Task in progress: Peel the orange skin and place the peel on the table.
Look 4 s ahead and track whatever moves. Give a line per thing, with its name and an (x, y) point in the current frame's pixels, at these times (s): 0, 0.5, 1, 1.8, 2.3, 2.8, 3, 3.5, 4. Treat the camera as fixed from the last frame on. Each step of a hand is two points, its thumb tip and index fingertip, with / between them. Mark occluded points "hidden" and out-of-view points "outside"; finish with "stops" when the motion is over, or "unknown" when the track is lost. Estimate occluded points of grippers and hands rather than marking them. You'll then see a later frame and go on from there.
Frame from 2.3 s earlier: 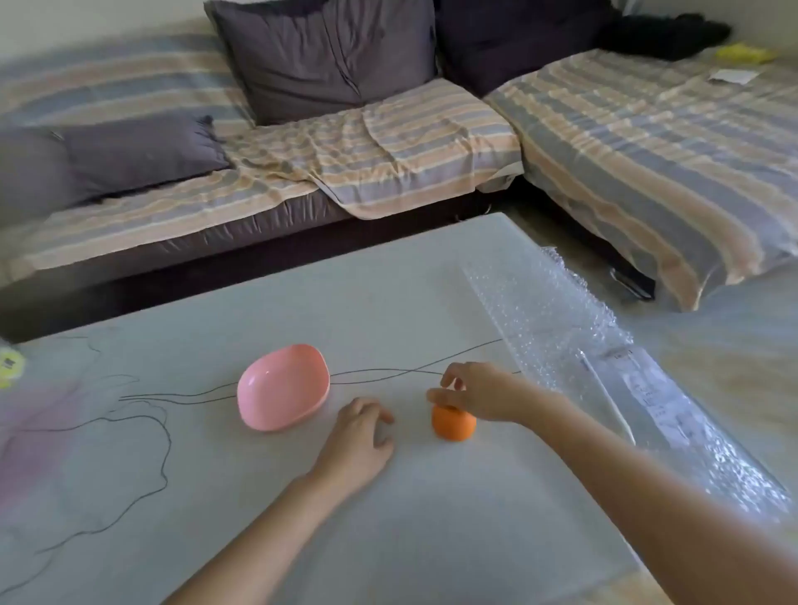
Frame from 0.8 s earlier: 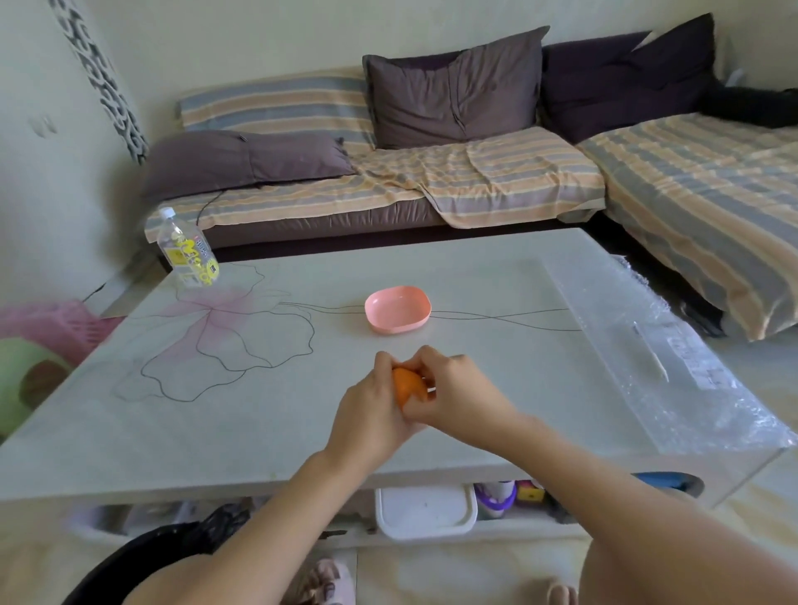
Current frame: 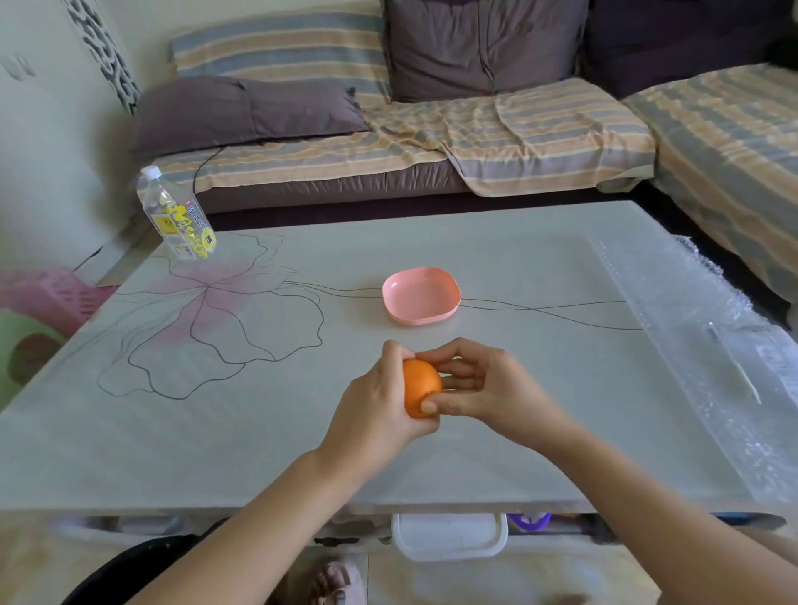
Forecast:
orange: (419, 387) (445, 376) (452, 369) (442, 384) (461, 380) (454, 382) (450, 372) (456, 382) (460, 371)
left hand: (440, 401)/(411, 356) (468, 397)/(434, 354) (476, 388)/(447, 341) (455, 420)/(462, 358) (469, 414)/(478, 355) (471, 415)/(471, 338) (475, 403)/(462, 320) (475, 415)/(470, 355) (479, 400)/(474, 342)
right hand: (424, 410)/(420, 366) (448, 387)/(439, 363) (459, 381)/(445, 351) (450, 395)/(434, 365) (468, 385)/(450, 354) (469, 392)/(442, 352) (456, 390)/(451, 342) (467, 384)/(459, 364) (472, 371)/(455, 344)

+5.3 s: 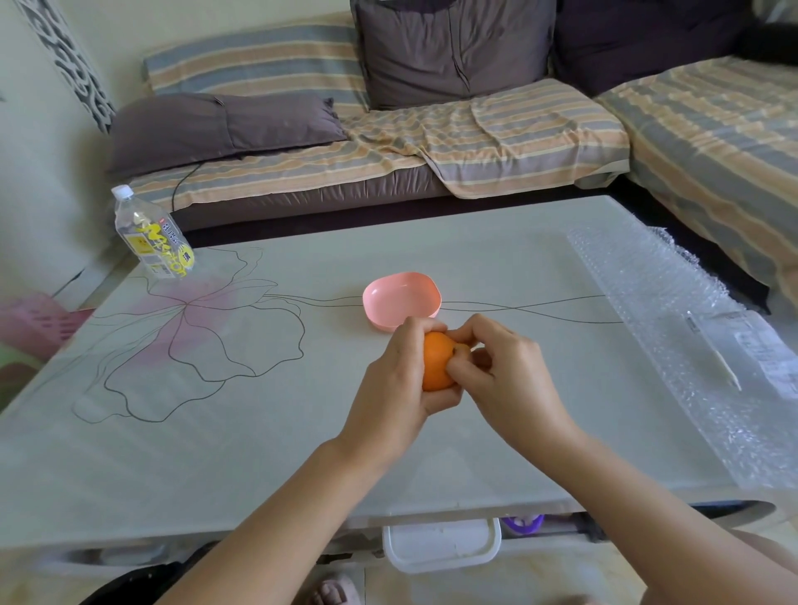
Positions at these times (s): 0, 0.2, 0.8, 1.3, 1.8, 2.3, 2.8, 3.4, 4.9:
orange: (436, 361) (438, 358) (418, 391) (422, 385) (434, 366) (442, 373) (438, 349) (441, 366) (410, 395)
left hand: (455, 385)/(447, 326) (459, 376)/(451, 321) (445, 421)/(429, 389) (455, 409)/(431, 363) (478, 377)/(439, 331) (479, 395)/(438, 344) (480, 365)/(438, 322) (482, 387)/(437, 336) (434, 417)/(412, 371)
right hand: (457, 358)/(447, 357) (462, 352)/(451, 353) (433, 380)/(415, 365) (447, 371)/(423, 357) (449, 352)/(436, 336) (470, 353)/(451, 352) (459, 319)/(439, 320) (466, 334)/(450, 348) (490, 396)/(481, 400)

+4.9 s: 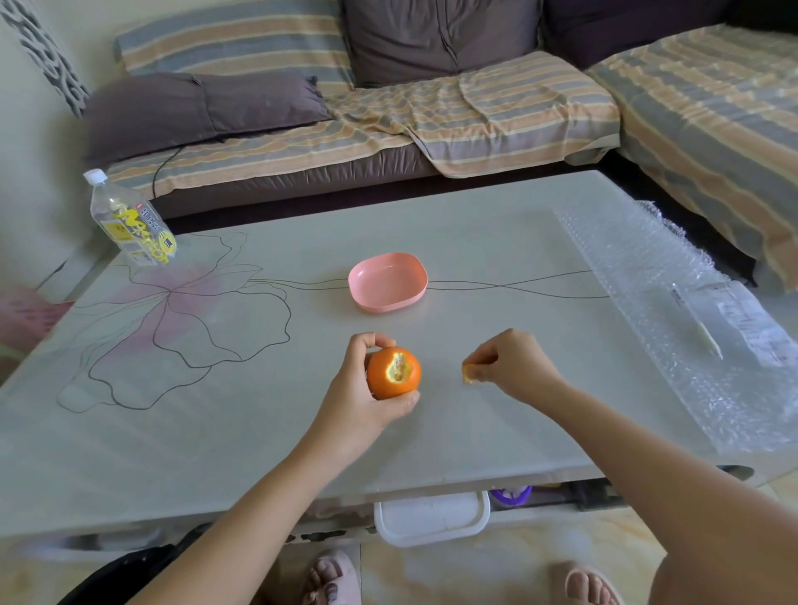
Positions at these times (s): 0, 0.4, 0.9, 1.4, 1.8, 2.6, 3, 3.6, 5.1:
orange: (393, 373) (392, 386) (404, 395) (408, 392) (418, 397) (418, 385) (426, 375) (416, 347) (424, 375)
orange peel piece: (469, 377) (472, 366) (477, 350) stops
left hand: (418, 394)/(394, 349) (423, 406)/(392, 364) (421, 415)/(400, 377) (431, 408)/(404, 366) (447, 416)/(418, 368) (432, 406)/(416, 353) (449, 392)/(423, 346) (461, 357)/(411, 321) (421, 372)/(435, 386)
right hand: (475, 372)/(467, 377) (421, 358)/(429, 345) (419, 391)/(429, 400) (423, 383)/(412, 383) (428, 388)/(429, 398) (441, 383)/(412, 357) (452, 372)/(424, 348) (452, 344)/(444, 323) (444, 372)/(418, 341)

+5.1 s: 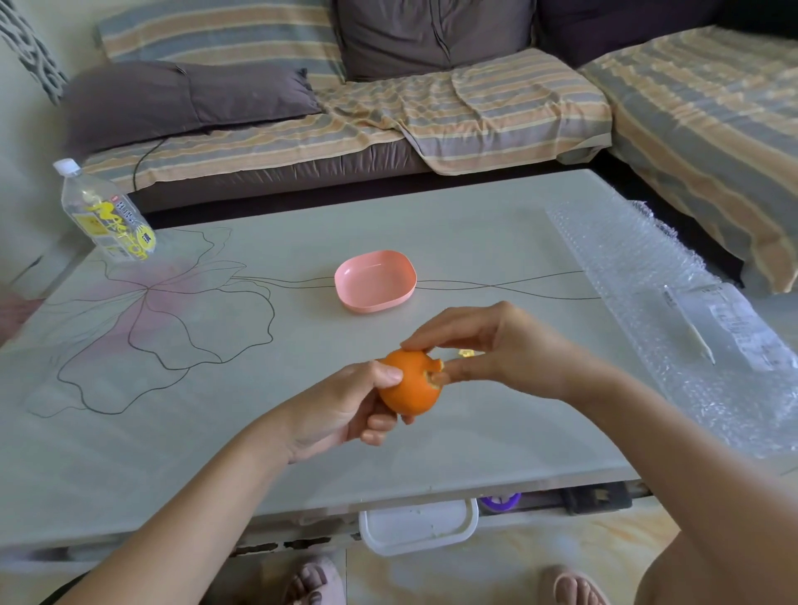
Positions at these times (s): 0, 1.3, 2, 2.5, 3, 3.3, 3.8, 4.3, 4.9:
orange: (409, 382) (414, 389) (399, 377) (412, 397) (413, 395) (425, 385) (460, 352) (447, 337) (409, 348)
orange peel piece: (435, 365) (466, 329) hidden hidden hidden hidden hidden (485, 344) hidden
orange peel piece: hidden hidden hidden hidden hidden hidden (479, 330) (489, 302) (468, 341)
left hand: (405, 379)/(422, 392) (425, 416)/(436, 375) (418, 404)/(419, 383) (432, 431)/(430, 399) (434, 425)/(428, 401) (443, 413)/(439, 383) (481, 381)/(468, 351) (485, 377)/(462, 310) (433, 374)/(430, 319)
right hand: (430, 378)/(403, 345) (476, 325)/(468, 335) (425, 355)/(417, 330) (436, 400)/(412, 377) (431, 385)/(419, 380) (449, 378)/(440, 377) (487, 335)/(468, 325) (489, 303)/(478, 298) (416, 349)/(407, 320)

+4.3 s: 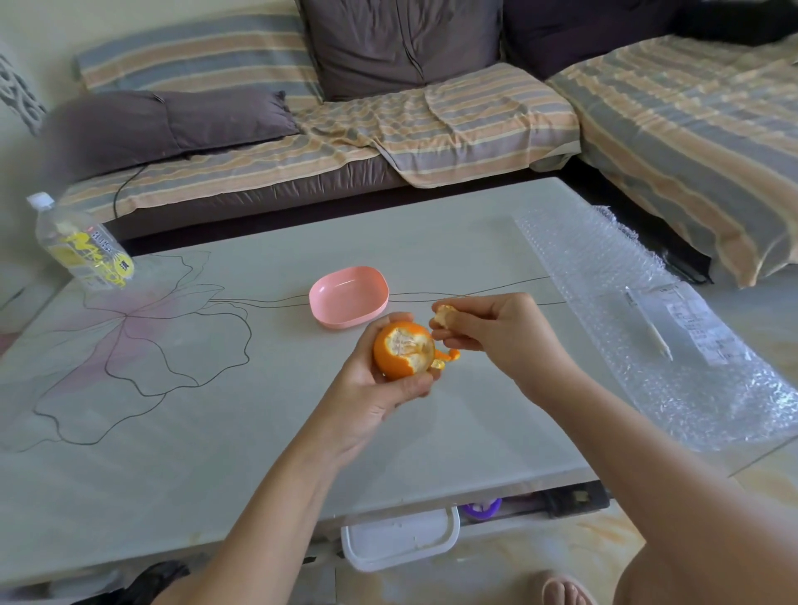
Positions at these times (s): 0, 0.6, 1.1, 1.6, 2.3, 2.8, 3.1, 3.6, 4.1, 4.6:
orange: (404, 351) (371, 363) (363, 383) (367, 385) (363, 376) (371, 387) (367, 391) (372, 387) (371, 362) (368, 344)
orange peel piece: (444, 314) (423, 344) stops
orange peel piece: hidden hidden hidden hidden hidden hidden hidden (394, 362) (403, 328) (434, 320)
left hand: (440, 388)/(418, 324) (394, 387)/(392, 334) (385, 402)/(386, 382) (390, 406)/(390, 385) (370, 386)/(394, 377) (378, 402)/(395, 384) (374, 408)/(382, 385) (382, 410)/(386, 387) (382, 385)/(401, 364) (386, 359)/(386, 317)
right hand: (445, 315)/(434, 311) (376, 364)/(369, 336) (370, 379)/(374, 362) (386, 383)/(381, 375) (387, 367)/(371, 347) (384, 370)/(390, 375) (392, 371)/(384, 383) (395, 370)/(400, 377) (402, 326)/(403, 348) (440, 317)/(442, 333)

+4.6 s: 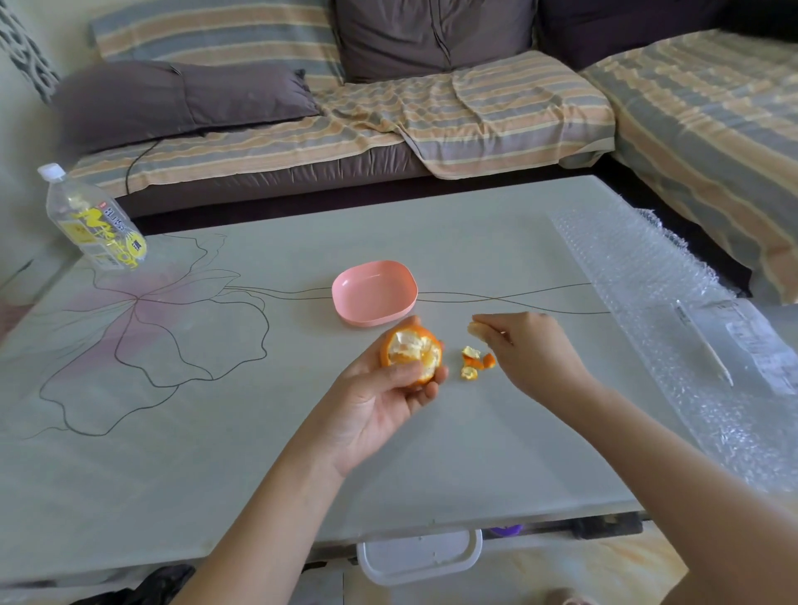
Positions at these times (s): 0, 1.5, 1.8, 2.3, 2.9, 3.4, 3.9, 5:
orange: (413, 355) (419, 383) (416, 372) (422, 364) (420, 364) (429, 385) (429, 391) (427, 381)
orange peel piece: hidden hidden (444, 350) (444, 342) (499, 351) hidden hidden hidden
left hand: (438, 376)/(430, 325) (428, 379)/(428, 368) (423, 374)/(431, 354) (426, 351)/(446, 366) (403, 355)/(430, 356) (435, 373)/(447, 366) (442, 380)/(451, 372) (429, 369)/(444, 364)
right hand: (482, 324)/(483, 341) (443, 373)/(421, 371) (446, 355)/(425, 354) (457, 341)/(438, 341) (504, 317)/(481, 309) (442, 381)/(435, 381) (446, 383)/(444, 389) (455, 362)/(443, 372)

